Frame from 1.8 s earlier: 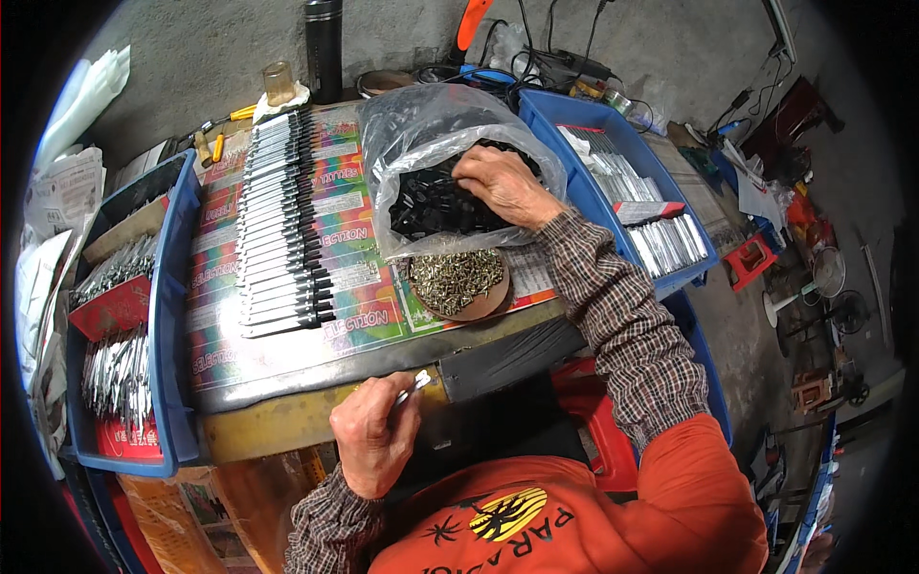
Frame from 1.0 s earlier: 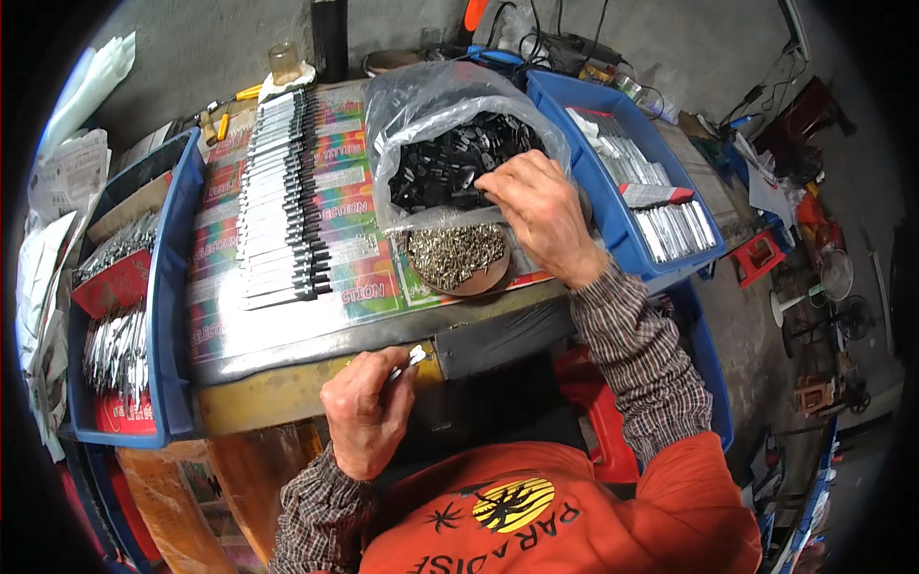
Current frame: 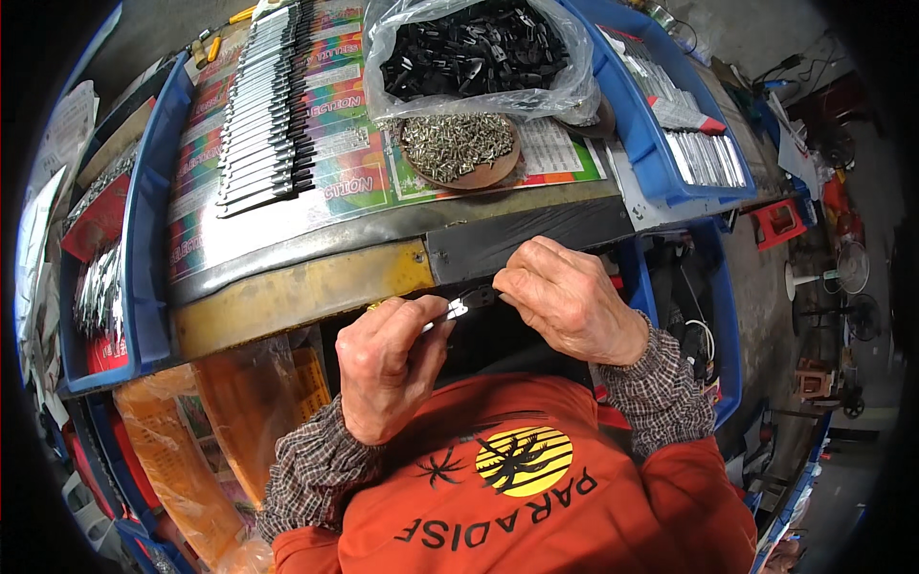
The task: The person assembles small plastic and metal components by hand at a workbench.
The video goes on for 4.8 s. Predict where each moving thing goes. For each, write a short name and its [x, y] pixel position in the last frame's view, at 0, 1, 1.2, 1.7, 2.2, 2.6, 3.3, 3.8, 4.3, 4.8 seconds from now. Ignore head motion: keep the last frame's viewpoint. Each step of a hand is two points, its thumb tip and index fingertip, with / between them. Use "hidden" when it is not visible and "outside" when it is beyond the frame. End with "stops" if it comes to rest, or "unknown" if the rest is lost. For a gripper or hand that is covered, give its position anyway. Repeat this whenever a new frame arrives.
silver metal hinge arm: [442, 317] [464, 343] [470, 345] [463, 348] hidden hidden hidden hidden hidden hidden
black plastic end piece: [480, 297] [481, 333] [487, 336] [478, 341] [480, 359] [480, 362] [476, 369] [476, 368] [473, 358] [456, 325]
left hand: [439, 326]/[438, 310] [454, 349]/[458, 334] [462, 355]/[466, 339] [454, 355]/[458, 339] [466, 375]/[466, 358] [465, 377]/[464, 361] [461, 381]/[460, 368] [461, 378]/[460, 367] [457, 368]/[456, 353] [436, 337]/[436, 323]
right hand: [507, 297]/[509, 286] [514, 333]/[522, 322] [512, 336]/[512, 325] [492, 344]/[482, 329] [489, 365]/[480, 350] [483, 372]/[478, 353] [479, 377]/[476, 361] [479, 376]/[477, 363] [476, 366]/[474, 347] [498, 244]/[500, 221]

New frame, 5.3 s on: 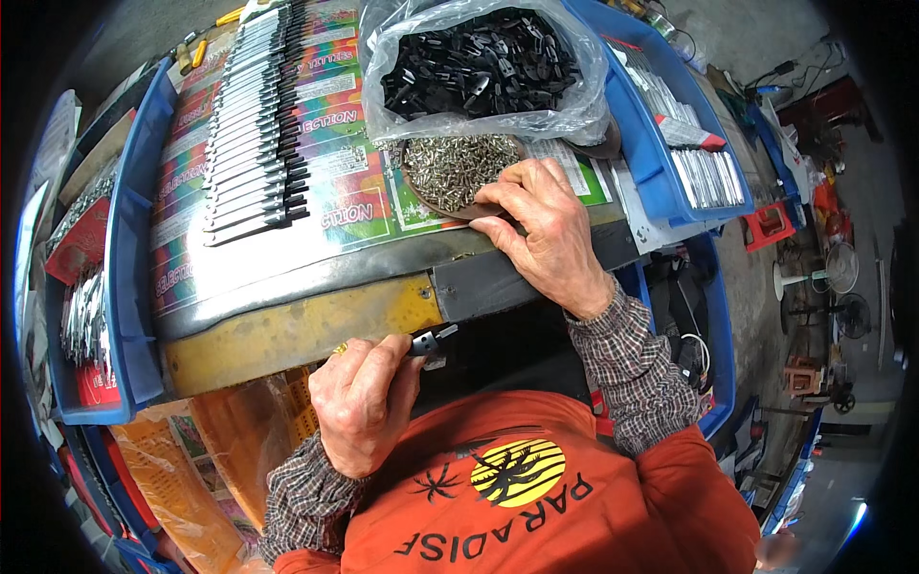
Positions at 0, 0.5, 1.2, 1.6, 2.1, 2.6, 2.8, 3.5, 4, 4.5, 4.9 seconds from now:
black plastic end piece: [427, 343] [427, 341] [446, 356] [453, 362] [452, 359] [465, 338] [439, 331] [425, 333] [435, 340] [444, 349] [438, 349]
left hand: [407, 361]/[402, 343] [408, 360]/[405, 345] [432, 373]/[427, 357] [441, 375]/[438, 360] [438, 373]/[436, 356] [439, 354]/[440, 334] [424, 348]/[421, 328] [411, 353]/[409, 333] [420, 358]/[415, 345] [431, 364]/[429, 350] [430, 364]/[426, 349]
right hand: [481, 226]/[487, 196] [471, 213]/[485, 203] [461, 344]/[466, 331] [465, 355]/[471, 344] [464, 362]/[467, 351] [487, 300]/[486, 286] [504, 224]/[514, 200] [493, 214]/[504, 201] [477, 295]/[486, 282] [460, 355]/[470, 341] [464, 362]/[458, 348]

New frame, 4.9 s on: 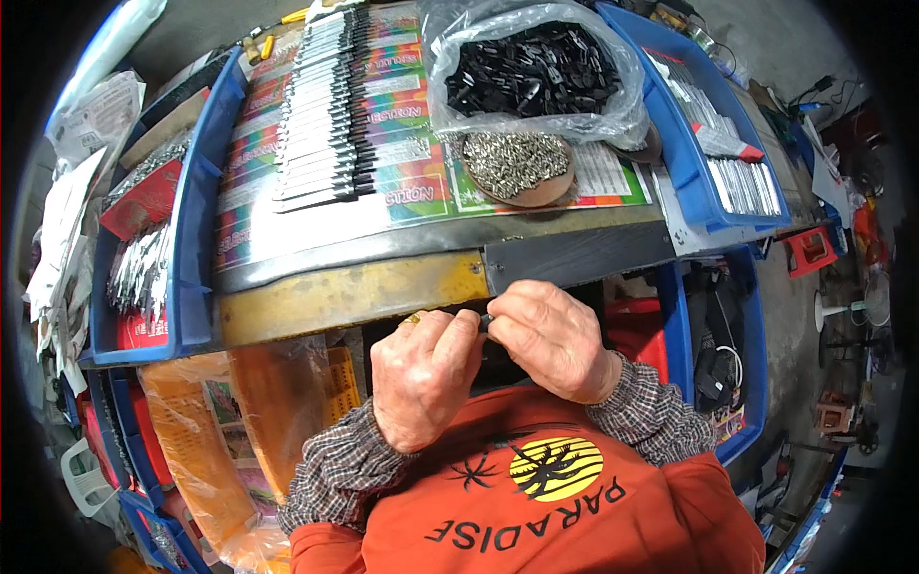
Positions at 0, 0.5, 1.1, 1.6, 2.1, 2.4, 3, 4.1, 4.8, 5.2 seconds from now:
black plastic end piece: [484, 323] [387, 209] hidden hidden hidden hidden hidden hidden hidden hidden
left hand: [475, 338]/[473, 321] [375, 221]/[371, 208] [314, 80]/[320, 67] [323, 65]/[332, 56] [329, 64]/[336, 56] [316, 51]/[326, 41] [291, 87]/[308, 77] [307, 74]/[308, 72] [309, 72]/[312, 66] [300, 48]/[295, 51]
right hand: [507, 338]/[503, 321] [513, 267]/[519, 249] [513, 280]/[513, 261] [508, 288]/[510, 266] [510, 289]/[513, 270] [511, 282]/[512, 263] [511, 271]/[513, 257] [507, 281]/[511, 264] stops

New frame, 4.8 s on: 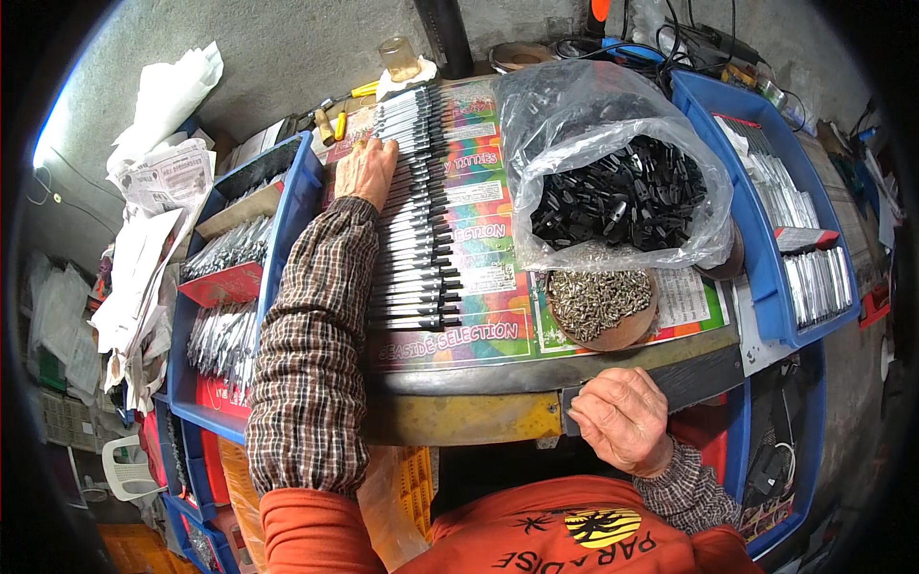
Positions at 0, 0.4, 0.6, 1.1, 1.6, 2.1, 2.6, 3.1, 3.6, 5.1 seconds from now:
flat silver metal strip: hidden hidden hidden hidden hidden hidden [224, 282] hidden hidden [584, 452]
silver metal channel bar: hidden hidden hidden hidden hidden hidden hidden hidden [768, 253] [593, 460]
left hand: [385, 158]/[387, 150] [371, 139]/[367, 139] [324, 172]/[322, 168] [238, 321]/[240, 320] [253, 301]/[253, 299] [230, 299]/[229, 287] [217, 294]/[215, 282] [227, 295]/[229, 281] [324, 331]/[328, 317] [579, 456]/[584, 444]
right hand: [578, 412]/[582, 400] [578, 408]/[581, 396] [583, 401]/[586, 393] [589, 388]/[592, 383] [591, 384]/[592, 382] [631, 385]/[639, 382] [800, 283]/[799, 275] [781, 259]/[777, 241] [770, 255]/[771, 242] [578, 472]/[583, 422]

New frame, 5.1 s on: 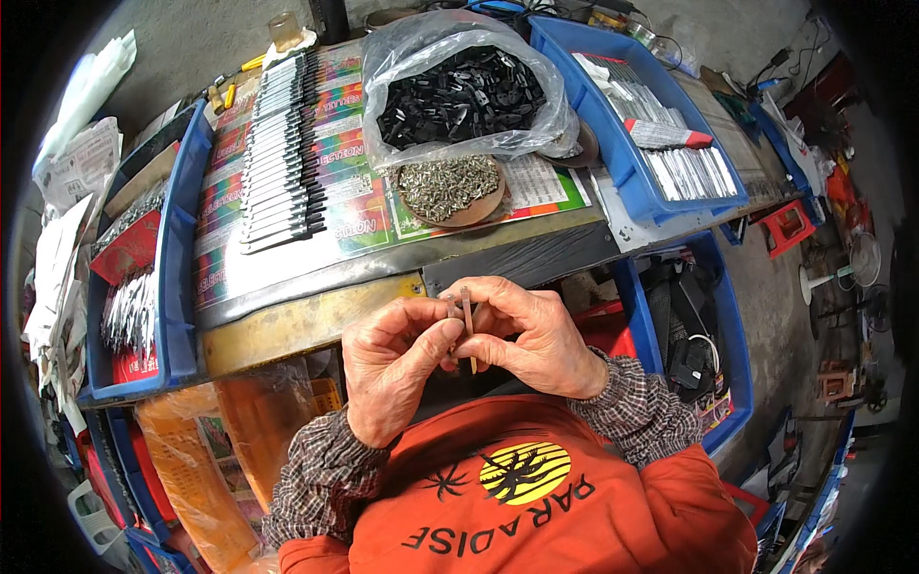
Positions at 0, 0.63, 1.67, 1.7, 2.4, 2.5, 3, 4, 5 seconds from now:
flat silver metal strip: [457, 321] [457, 315] [468, 347] [468, 341] [443, 302] [431, 301] [419, 297] [459, 342] [461, 354]
silver metal channel bar: [470, 330] [467, 323] [474, 343] [474, 336] [446, 304] [433, 302] [421, 299] [461, 343] [464, 356]
black plastic end piece: hidden hidden hidden hidden hidden hidden hidden [496, 316] [471, 341]
right hand: [458, 347]/[447, 289] [460, 349]/[446, 290] [477, 350]/[470, 333] [477, 343]/[471, 328] [523, 145]/[522, 135] [520, 121]/[519, 110] [509, 124]/[510, 122] [503, 319]/[492, 298] [479, 333]/[469, 332]

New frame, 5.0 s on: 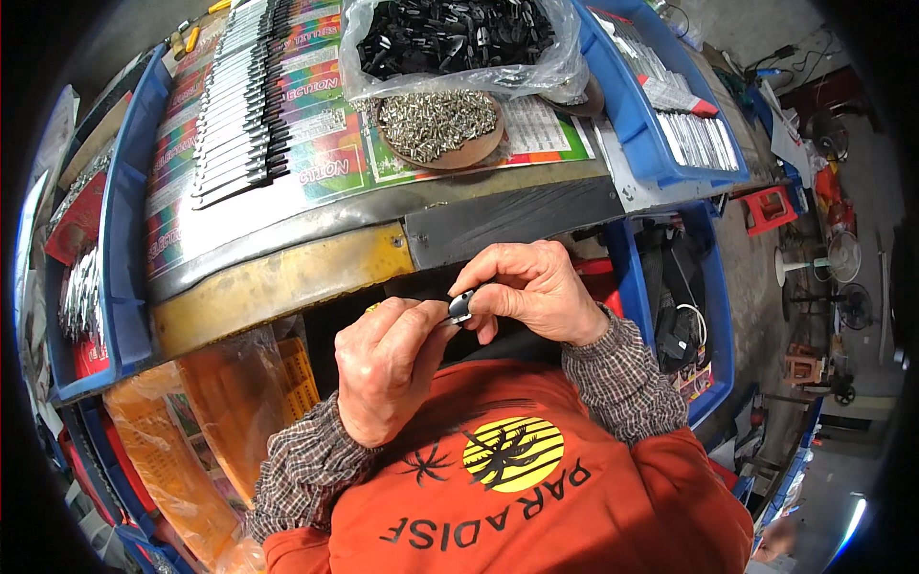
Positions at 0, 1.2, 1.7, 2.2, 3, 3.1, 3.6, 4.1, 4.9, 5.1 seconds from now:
black plastic end piece: [461, 304] [470, 346] [473, 348] [475, 350] [448, 306] [434, 301] [414, 297] [427, 305] [439, 315] [438, 314]
left hand: [442, 324]/[442, 312] [450, 359]/[453, 345] [454, 362]/[455, 347] [456, 362]/[458, 347] [430, 318]/[428, 305] [415, 318]/[411, 301] [395, 318]/[389, 299] [411, 328]/[404, 310] [426, 333]/[421, 316] [427, 332]/[423, 313]
right hand: [471, 296]/[459, 293] [474, 350]/[468, 337] [476, 355]/[470, 342] [477, 354]/[471, 342] [497, 223]/[495, 201] [492, 191]/[490, 162] [470, 181]/[470, 150] [467, 220]/[469, 210] [448, 308]/[450, 295] [448, 310]/[451, 294]

